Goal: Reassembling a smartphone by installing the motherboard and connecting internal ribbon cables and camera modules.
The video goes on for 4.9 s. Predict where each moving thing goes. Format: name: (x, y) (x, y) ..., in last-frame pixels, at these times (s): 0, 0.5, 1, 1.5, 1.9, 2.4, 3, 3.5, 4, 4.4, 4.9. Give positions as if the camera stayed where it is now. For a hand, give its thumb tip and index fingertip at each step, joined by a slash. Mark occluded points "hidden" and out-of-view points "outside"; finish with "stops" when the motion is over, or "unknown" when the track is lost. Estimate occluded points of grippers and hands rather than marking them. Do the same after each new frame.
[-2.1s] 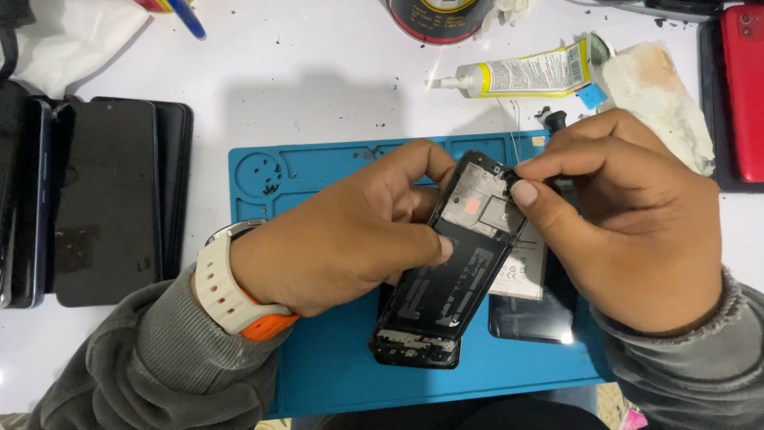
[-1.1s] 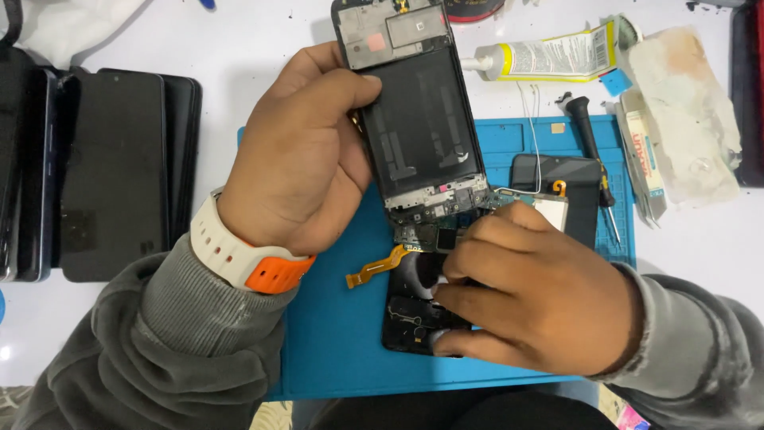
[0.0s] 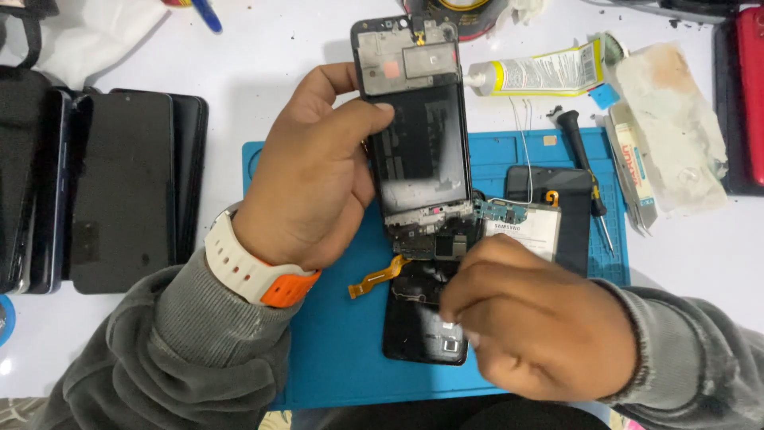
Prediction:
black phone mid-frame chassis: (414, 134) (439, 144) (479, 182) (483, 204) (482, 213) (477, 214) (463, 213) (469, 211) (454, 154) (410, 115) (403, 112)
tiny camera module: hidden (455, 276) (573, 140) (553, 136) (551, 145) (557, 168) (550, 153) (557, 160) (509, 65) hidden hidden
left hand: (383, 106)/(384, 76) (413, 123)/(415, 93) (454, 164)/(458, 132) (470, 190)/(475, 152) (480, 198)/(487, 161) (470, 194)/(484, 164) (468, 181)/(485, 150) (469, 182)/(489, 150) (422, 126)/(423, 94) (361, 79)/(368, 53) (357, 77)/(363, 50)
right hand: (476, 338)/(473, 337) (492, 293)/(477, 288) (572, 147)/(589, 129) (561, 141)/(572, 124) (557, 143)/(567, 143) (561, 176)/(579, 150) (556, 169)/(552, 161) (564, 166)/(577, 126) (607, 125)/(613, 78) (498, 207)/(500, 184) (453, 268)/(466, 223)

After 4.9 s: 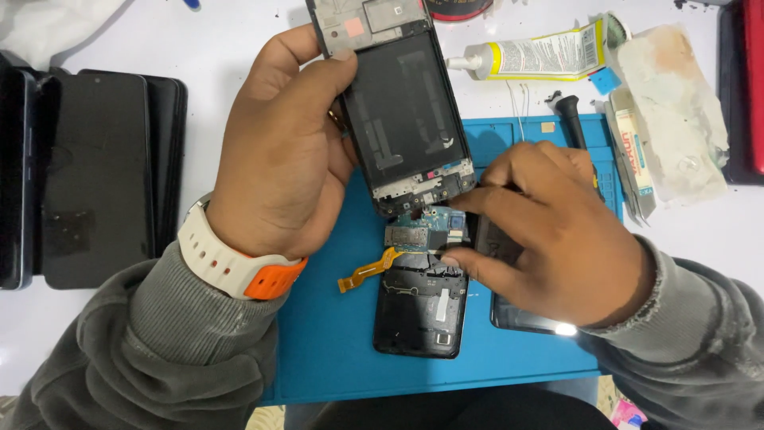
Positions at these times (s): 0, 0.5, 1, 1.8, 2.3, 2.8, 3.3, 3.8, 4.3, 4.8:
black phone mid-frame chassis: (394, 96) (409, 103) (478, 186) (468, 215) (466, 218) (471, 213) (467, 215) (469, 209) (472, 217) (465, 230)
tiny camera module: hidden hidden (553, 103) (548, 145) (549, 149) (550, 153) hidden hidden hidden hidden
blue-green motherboard: (426, 231) (530, 253) (693, 64) (607, 122) (534, 143) (591, 89) (509, 152) (504, 145) (508, 157) (502, 173)
left hand: (343, 57)/(350, 28) (368, 73)/(373, 45) (460, 158)/(477, 121) (469, 188)/(484, 162) (470, 188)/(485, 160) (465, 184)/(484, 159) (461, 178)/(483, 152) (460, 175)/(480, 147) (470, 173)/(472, 164) (474, 181)/(484, 183)
right hand: (446, 260)/(460, 213) (575, 235)/(590, 209) (728, 128)/(728, 60) (616, 141)/(609, 103) (557, 153)/(590, 117) (660, 106)/(670, 72) (556, 141)/(572, 131) (555, 134)/(572, 117) (532, 169)/(535, 118) (527, 183)/(534, 129)

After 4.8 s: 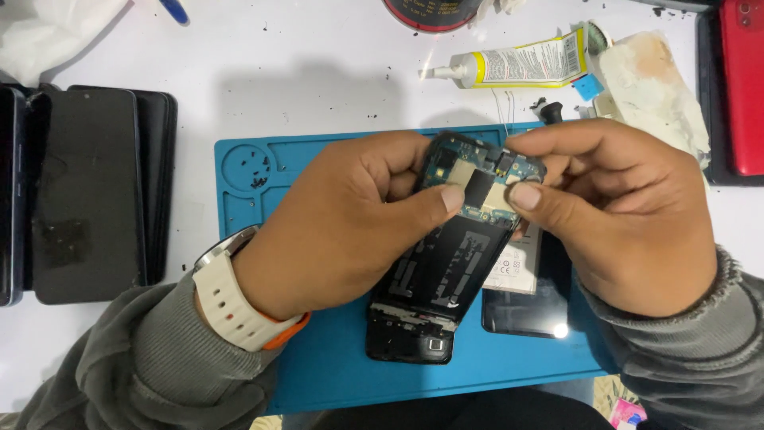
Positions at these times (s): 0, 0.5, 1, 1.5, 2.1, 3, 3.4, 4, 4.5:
black phone mid-frame chassis: (451, 236) (385, 137) (390, 146) (382, 134) (388, 138) (406, 126) (452, 94) (444, 100) (444, 97)
blue-green motherboard: (481, 182) (350, 63) (355, 77) (338, 61) (350, 64) (368, 48) (430, 18) (431, 25) (413, 28)
small charging board with antenna wires: hidden (495, 204) (501, 196) (506, 160) (453, 227) (473, 215) (490, 194) (471, 197) (469, 204)
left hand: (457, 189)/(468, 190) (334, 71)/(346, 71) (347, 76)/(356, 71) (328, 65)/(333, 69) (345, 70)/(345, 71) (370, 79)/(362, 65) (435, 215)/(450, 46) (459, 194)/(445, 57) (458, 208)/(444, 54)
right hand: (510, 189)/(516, 136) (486, 228)/(490, 174) (491, 214)/(483, 176) (507, 171)/(515, 132) (460, 214)/(470, 214) (491, 219)/(490, 124) (511, 196)/(525, 102) (508, 194)/(513, 110) (506, 198)/(517, 103)

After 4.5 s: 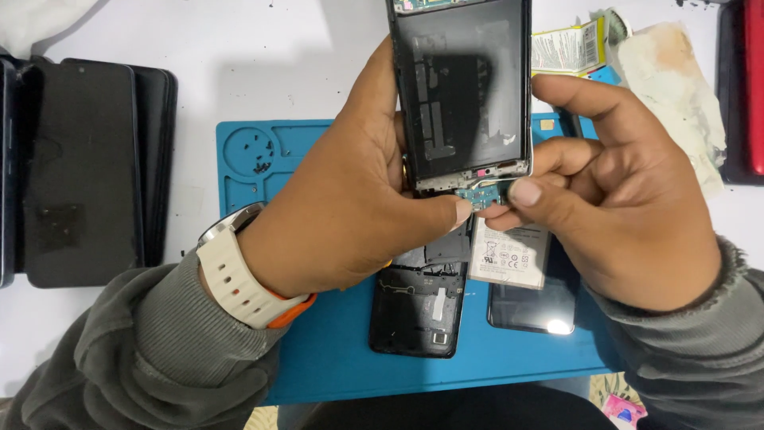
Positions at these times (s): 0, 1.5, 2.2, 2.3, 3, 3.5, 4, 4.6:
black phone mid-frame chassis: (462, 81) (397, 54) (476, 91) (479, 91) (479, 85) (489, 88) (476, 86) (486, 91)
blue-green motherboard: (436, 4) hidden (470, 3) (472, 3) outside (493, 1) stops
small charging board with antenna wires: (483, 195) (447, 130) (486, 204) (489, 203) (485, 203) (505, 202) (505, 206) (508, 215)
black plastic speaker cover: (415, 282) (417, 268) (431, 266) stops
left hand: (474, 198)/(466, 34) (433, 139)/(403, 30) (481, 210)/(475, 40) (480, 215)/(472, 39) (471, 209)/(465, 27) (495, 201)/(468, 32) (484, 187)/(470, 39) (486, 196)/(481, 39)
right hand: (521, 191)/(536, 91) (443, 304)/(451, 297) (518, 188)/(532, 223) (519, 186)/(536, 226) (519, 199)/(517, 215) (512, 211)/(526, 237) (531, 202)/(531, 201) (537, 202)/(558, 153)

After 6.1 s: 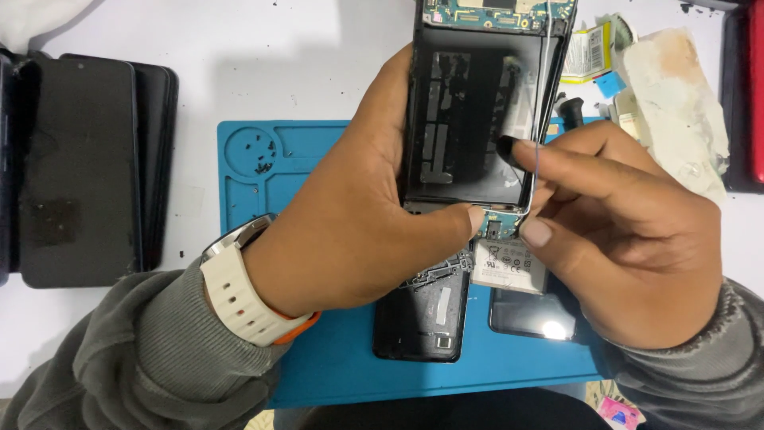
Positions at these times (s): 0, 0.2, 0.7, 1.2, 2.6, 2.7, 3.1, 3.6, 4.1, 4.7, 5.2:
black phone mid-frame chassis: (483, 107) (483, 108) (497, 116) (501, 119) (515, 140) (499, 124) (489, 117) (488, 114) (483, 109) (492, 109) (498, 112)
blue-green motherboard: (495, 14) (495, 16) (527, 24) (537, 28) (552, 45) (534, 31) (512, 25) (509, 26) (503, 21) (514, 18) (522, 21)
small charging board with antenna wires: (500, 225) (501, 226) (500, 238) (500, 242) (500, 257) (501, 246) (496, 232) (498, 232) (498, 230) (510, 238) (511, 239)
left hand: (476, 203)/(484, 46) (478, 205)/(483, 50) (483, 212)/(487, 32) (486, 215)/(489, 39) (486, 236)/(508, 71) (480, 225)/(499, 61) (478, 209)/(492, 53) (478, 212)/(485, 48) (478, 207)/(478, 44) (490, 217)/(472, 26) (490, 215)/(468, 33)
right hand: (526, 218)/(526, 146) (528, 218)/(530, 146) (532, 219)/(609, 73) (527, 219)/(626, 56) (604, 162)/(649, 48) (584, 181)/(638, 52) (526, 216)/(598, 65) (527, 210)/(615, 63) (521, 231)/(621, 77) (542, 239)/(618, 106) (545, 231)/(621, 107)

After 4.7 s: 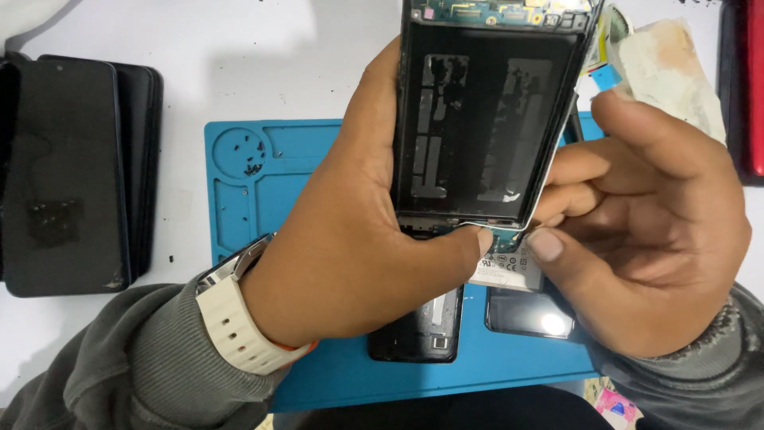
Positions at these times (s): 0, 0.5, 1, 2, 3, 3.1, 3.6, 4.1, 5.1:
black phone mid-frame chassis: (483, 107) (490, 110) (491, 110) (479, 111) (524, 133) (525, 134) (458, 256) (472, 278) (467, 287)
blue-green motherboard: (504, 12) (512, 15) (513, 18) (503, 21) (560, 54) (558, 54) (441, 180) (435, 187) (436, 192)
small charging board with antenna wires: (504, 240) (506, 241) (507, 237) (505, 238) (502, 273) (507, 273) (490, 357) (514, 355) (510, 373)
left hand: (482, 220)/(461, 21) (483, 218)/(456, 28) (489, 216)/(457, 30) (486, 210)/(453, 32) (497, 254)/(503, 101) (506, 261)/(510, 109) (472, 196)/(476, 130) (461, 203)/(471, 179) (456, 204)/(475, 190)
right hand: (538, 239)/(614, 102) (540, 231)/(617, 103) (537, 226)/(625, 105) (549, 220)/(608, 78) (573, 172)/(570, 164) (575, 171)/(571, 160) (519, 243)/(505, 246) (522, 203)/(497, 190) (631, 135)/(634, 137)

